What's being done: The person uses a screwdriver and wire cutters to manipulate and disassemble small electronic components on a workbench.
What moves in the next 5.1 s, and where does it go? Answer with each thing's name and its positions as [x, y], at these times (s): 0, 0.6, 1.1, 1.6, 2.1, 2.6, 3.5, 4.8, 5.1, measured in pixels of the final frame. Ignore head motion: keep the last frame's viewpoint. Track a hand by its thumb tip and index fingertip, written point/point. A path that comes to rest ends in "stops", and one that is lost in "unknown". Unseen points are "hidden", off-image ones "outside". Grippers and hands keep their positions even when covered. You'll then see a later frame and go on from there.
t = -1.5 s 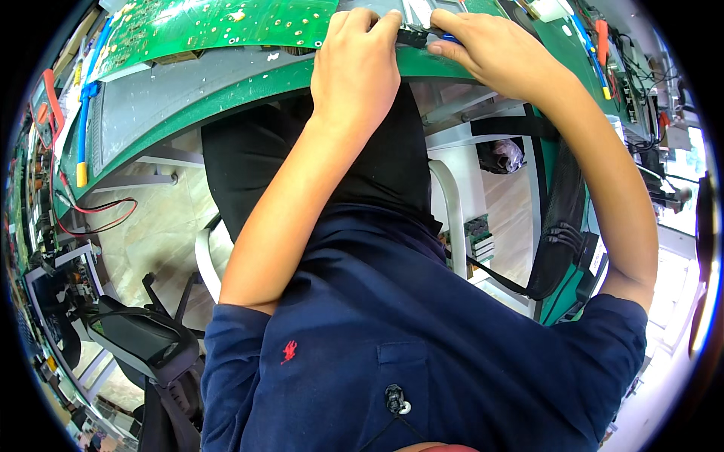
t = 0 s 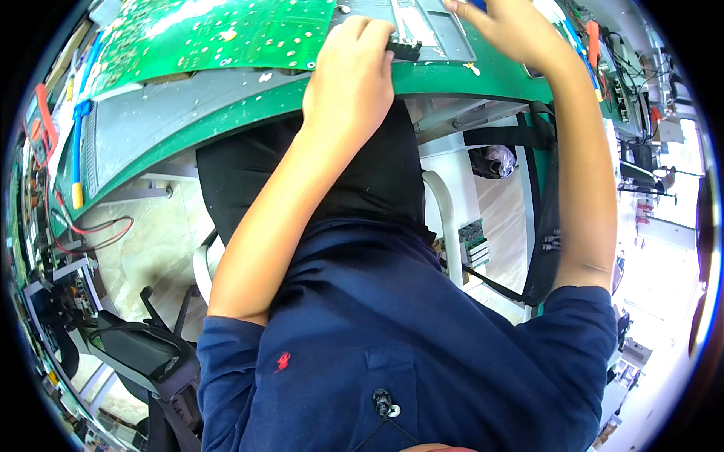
black multi-pin connector: [402, 50] [408, 52] [410, 64] [411, 66] [411, 67] [411, 66] [411, 64] [423, 69] [397, 164]
blue-handled wire cutters: [476, 5] outside outside [450, 3] [454, 5] [450, 2] outside [484, 31] [474, 37]
left hand: [389, 51]/[394, 28] [381, 61]/[394, 39] [377, 75]/[393, 54] [383, 79]/[395, 60] [388, 82]/[402, 67] [391, 84]/[405, 66] [402, 85]/[409, 69] [416, 101]/[429, 81] [397, 181]/[404, 166]
right hand: [455, 0]/outside [451, 13]/outside [435, 12]/outside [451, 14]/[467, 7] [456, 15]/[468, 12] [458, 13]/[469, 10] [466, 20]/[476, 12] [488, 6]/[503, 5] [476, 11]/[485, 14]

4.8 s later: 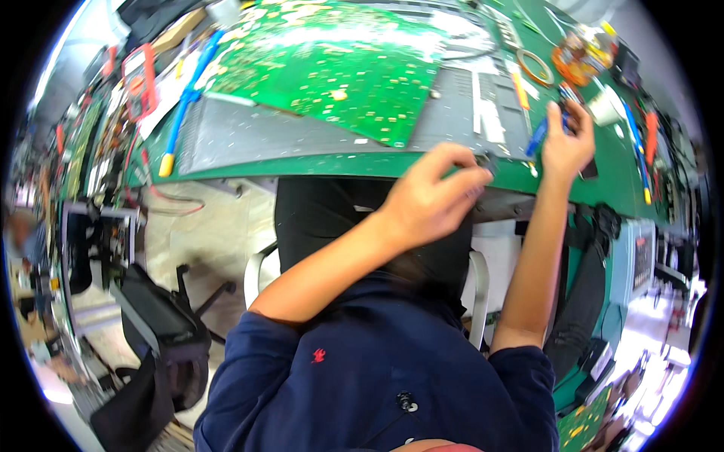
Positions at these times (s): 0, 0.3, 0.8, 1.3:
black multi-pin connector: [482, 165] [445, 240] [380, 245] [366, 224]
left hand: [472, 190]/[484, 177] [441, 254]/[449, 243] [381, 252]/[377, 235] [368, 239]/[357, 227]
right hand: [551, 102]/[564, 101] [541, 105]/[549, 108] [550, 102]/[554, 108] [575, 110]/[583, 110]

